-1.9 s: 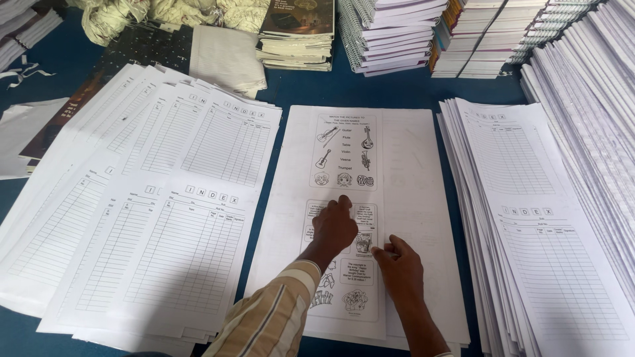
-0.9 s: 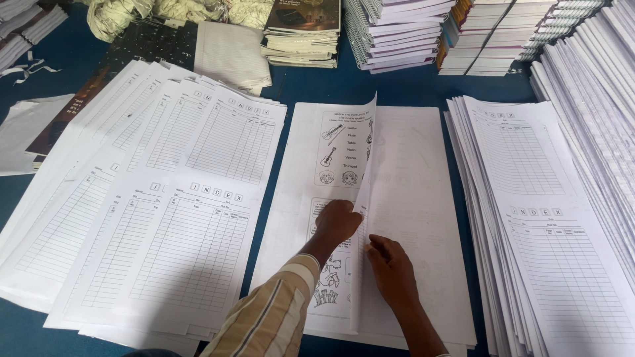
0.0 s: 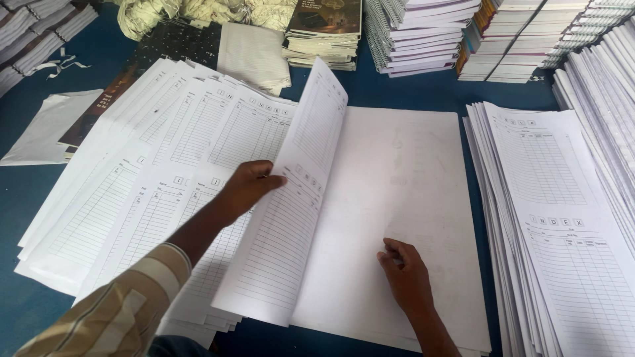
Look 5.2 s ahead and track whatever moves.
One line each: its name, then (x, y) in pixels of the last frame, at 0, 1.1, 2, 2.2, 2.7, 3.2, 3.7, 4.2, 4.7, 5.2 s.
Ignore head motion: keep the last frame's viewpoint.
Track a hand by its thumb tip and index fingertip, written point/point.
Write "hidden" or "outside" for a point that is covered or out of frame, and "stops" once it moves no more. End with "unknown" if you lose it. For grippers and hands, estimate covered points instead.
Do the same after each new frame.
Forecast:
folded index sheet with picture puzzles: (291, 193) (222, 194) (231, 194) stops
left hand: (283, 180)/(286, 185) (189, 183)/(177, 194) (212, 192)/(208, 187) (235, 190)/(230, 188) (296, 199)/(292, 200) (314, 214)/(306, 201) (317, 213)/(308, 201) (321, 213)/(312, 201) stops
right hand: (381, 253)/(386, 242) (384, 255)/(389, 243) (384, 256)/(390, 243) (384, 257)/(390, 244) (383, 258)/(390, 244) (390, 258)/(389, 242) (413, 257)/(426, 243) (456, 241)/(475, 234) (465, 226)/(491, 233) (475, 225)/(489, 227)

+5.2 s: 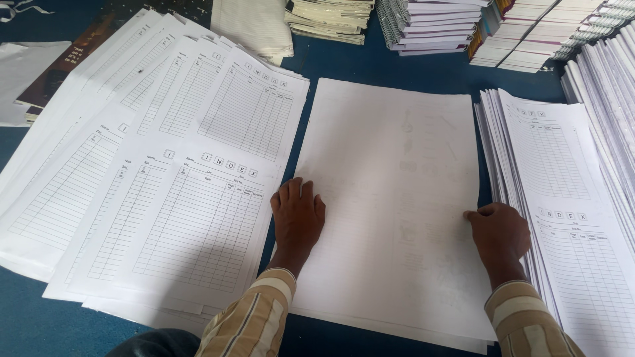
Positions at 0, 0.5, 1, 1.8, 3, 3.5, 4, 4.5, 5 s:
large white sheet with picture puzzles: (384, 196) (387, 197) (390, 196) (403, 195) (390, 197) (396, 194) (389, 191) stops
left hand: (318, 196)/(308, 183) (318, 197)/(307, 182) (319, 197)/(309, 182) (334, 198)/(325, 184) (338, 202)/(350, 189) (350, 195)/(354, 197) (356, 188)/(355, 195) (361, 183)/(353, 203) (356, 192)/(351, 202)
right hand: (466, 214)/(479, 216) (473, 211)/(477, 215) (480, 210)/(489, 215) (516, 208)/(530, 211) (415, 197)/(422, 204) (391, 196)/(397, 204) (370, 195)/(374, 200) (360, 195)/(363, 199) (363, 196)/(362, 196)

